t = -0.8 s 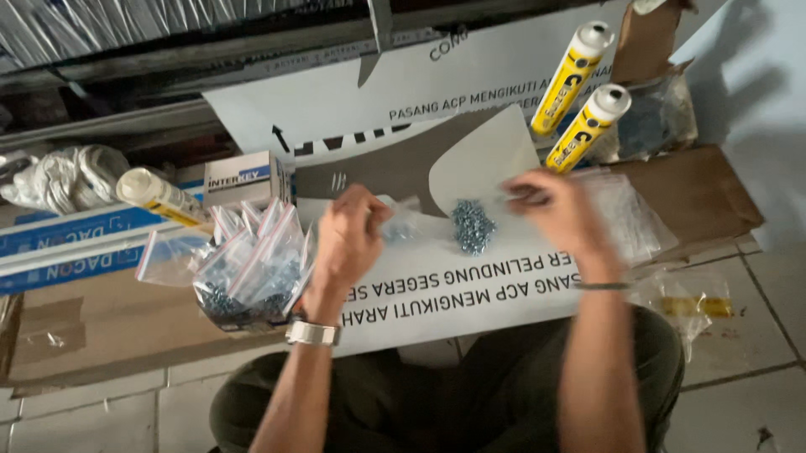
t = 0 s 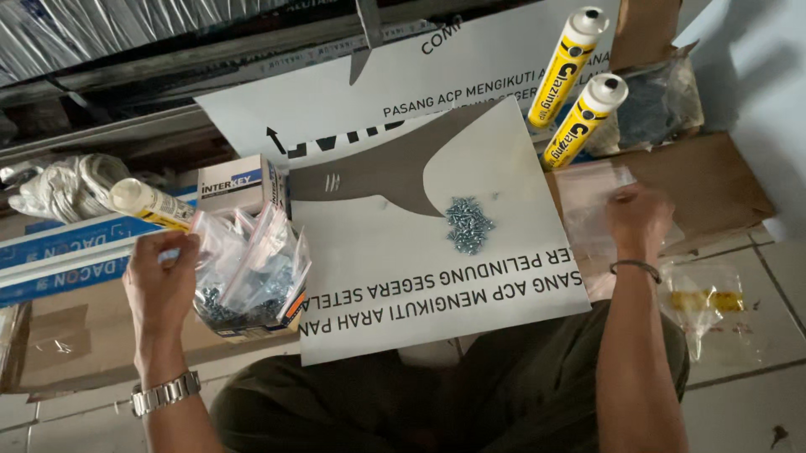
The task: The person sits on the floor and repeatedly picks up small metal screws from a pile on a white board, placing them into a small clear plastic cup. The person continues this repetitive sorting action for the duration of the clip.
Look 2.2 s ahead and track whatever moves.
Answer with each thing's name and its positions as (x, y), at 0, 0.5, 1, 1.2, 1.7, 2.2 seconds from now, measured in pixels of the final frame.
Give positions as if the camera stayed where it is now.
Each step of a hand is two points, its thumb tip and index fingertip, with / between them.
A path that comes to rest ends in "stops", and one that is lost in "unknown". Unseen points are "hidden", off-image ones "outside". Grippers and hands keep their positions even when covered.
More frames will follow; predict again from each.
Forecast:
empty clear zip bag: (592, 204) (591, 202) (499, 198) (467, 194) (423, 220) (438, 212)
left hand: (192, 239)/(186, 239) (281, 194)/(264, 181) (491, 216)/(485, 216) (455, 201)/(446, 202) (446, 245)/(450, 238) (450, 230)/(442, 236)
right hand: (620, 200)/(610, 199) (619, 192)/(624, 188) (504, 207)/(513, 182) (470, 201)/(483, 186) (442, 233)/(435, 227) (450, 217)/(460, 202)

